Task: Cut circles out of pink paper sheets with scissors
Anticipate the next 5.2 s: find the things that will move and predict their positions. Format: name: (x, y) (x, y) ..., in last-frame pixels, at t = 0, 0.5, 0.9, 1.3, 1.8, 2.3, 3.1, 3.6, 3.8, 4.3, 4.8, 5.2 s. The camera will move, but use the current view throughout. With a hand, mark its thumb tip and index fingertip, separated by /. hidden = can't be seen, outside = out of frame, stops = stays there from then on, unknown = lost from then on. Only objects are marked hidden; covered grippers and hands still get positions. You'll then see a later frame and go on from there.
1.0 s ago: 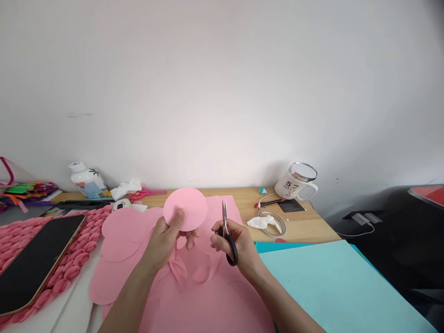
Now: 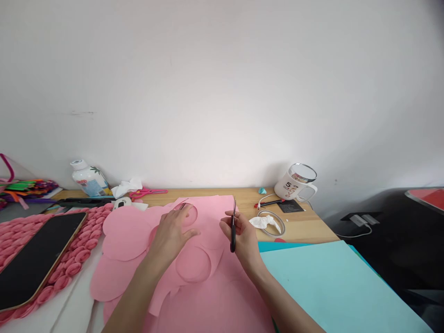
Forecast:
black-handled scissors: (233, 231) (238, 228) (254, 221) (246, 226) (216, 251) (221, 242) (221, 242) (223, 240) stops
pink paper sheet with circular holes: (191, 244) (198, 237) (212, 207) (203, 210) (177, 198) (191, 205) (192, 203) stops
left hand: (197, 229)/(194, 210) (195, 224)/(200, 221) (193, 216)/(199, 223) (221, 239)/(217, 224) (187, 208)/(183, 204) (205, 220)/(202, 219) (208, 222)/(205, 230) (211, 222)/(211, 231) (211, 224)/(208, 234) (211, 224)/(208, 234) (212, 226)/(205, 239) (209, 224)/(208, 232)
right hand: (221, 222)/(226, 215) (227, 219)/(233, 209) (243, 209)/(250, 212) (231, 216)/(237, 218) (197, 262)/(201, 246) (204, 249)/(211, 241) (203, 247)/(212, 235) (205, 244)/(214, 237) (204, 244)/(215, 236) (206, 241)/(214, 233) (206, 241)/(216, 236) (206, 240)/(216, 236)

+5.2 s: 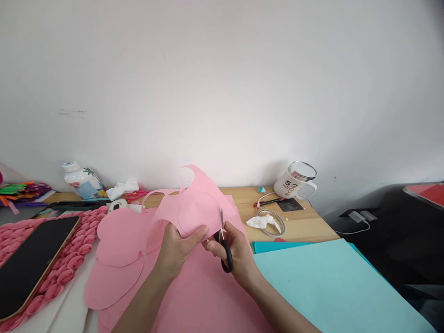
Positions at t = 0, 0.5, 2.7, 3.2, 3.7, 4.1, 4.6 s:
pink paper sheet with circular holes: (192, 207) (192, 206) (200, 213) (205, 209) (199, 205) (193, 212) (186, 214)
right hand: (203, 244)/(214, 239) (204, 243)/(213, 241) (208, 235)/(214, 239) (209, 233)/(216, 239) (208, 236)/(212, 237) (204, 245)/(209, 236) (206, 247)/(211, 246)

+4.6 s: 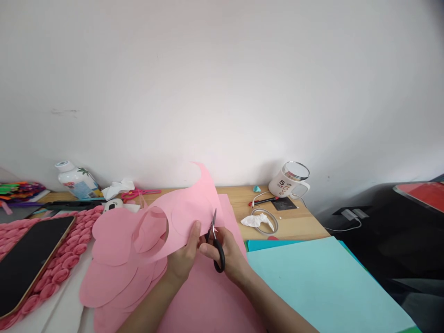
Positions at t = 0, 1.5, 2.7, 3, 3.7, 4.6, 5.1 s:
left hand: (198, 223)/(198, 220) (200, 224)/(197, 218) (204, 223)/(196, 212) (203, 223)/(196, 212) (206, 224)/(201, 220) (206, 222)/(206, 234) (206, 223)/(200, 215)
right hand: (198, 247)/(204, 245) (198, 242)/(203, 235) (198, 244)/(205, 232) (197, 245)/(201, 230) (200, 243)/(208, 231) (200, 243)/(216, 236) (200, 248)/(208, 230)

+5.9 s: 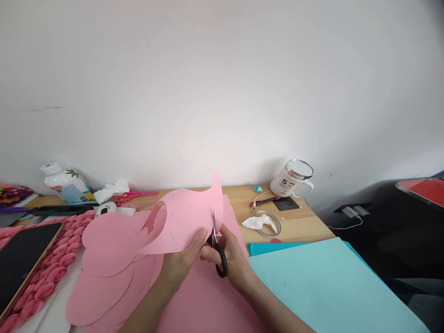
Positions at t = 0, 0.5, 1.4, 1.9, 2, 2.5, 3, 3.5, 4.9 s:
pink paper sheet with circular holes: (182, 218) (183, 215) (185, 215) (186, 214) (186, 214) (189, 214) stops
left hand: (206, 228)/(207, 234) (199, 226)/(194, 219) (204, 229)/(198, 219) (201, 229)/(196, 227) (200, 228)/(196, 225) (204, 230)/(204, 236) (203, 231)/(203, 234) (200, 231)/(199, 235) (202, 231)/(197, 243)

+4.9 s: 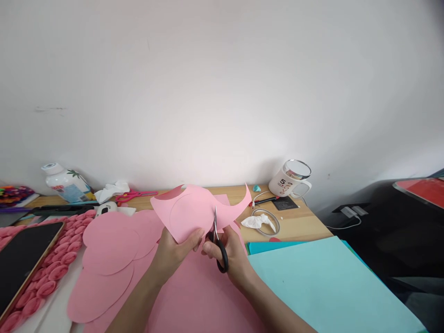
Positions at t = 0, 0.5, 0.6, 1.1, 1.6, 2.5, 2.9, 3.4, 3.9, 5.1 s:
left hand: (201, 230)/(196, 242) (199, 229)/(192, 242) (198, 227)/(193, 239) (204, 231)/(201, 239) (206, 230)/(202, 245) (202, 228)/(196, 246) (201, 227)/(201, 247) (201, 231)/(202, 241) (203, 229)/(202, 246) (201, 230)/(202, 229)
right hand: (200, 245)/(206, 228) (198, 246)/(208, 230) (198, 246)/(208, 232) (199, 246)/(198, 233) (200, 245)/(197, 241) (197, 247)/(208, 258) (196, 255)/(198, 237) (200, 254)/(205, 246) (200, 251)/(204, 245) (197, 255)/(206, 246)

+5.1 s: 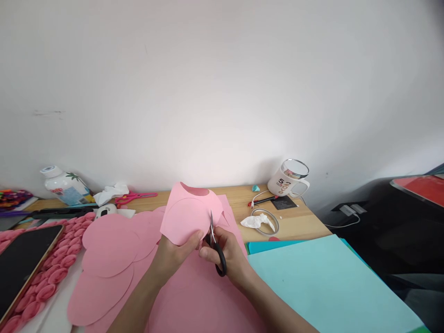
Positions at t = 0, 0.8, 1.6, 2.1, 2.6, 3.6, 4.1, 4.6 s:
left hand: (200, 231)/(202, 230) (199, 230)/(197, 233) (201, 230)/(199, 228) (201, 231)/(199, 227) (199, 229)/(197, 227) (196, 225)/(196, 220) (201, 230)/(201, 237) (203, 233)/(201, 223)

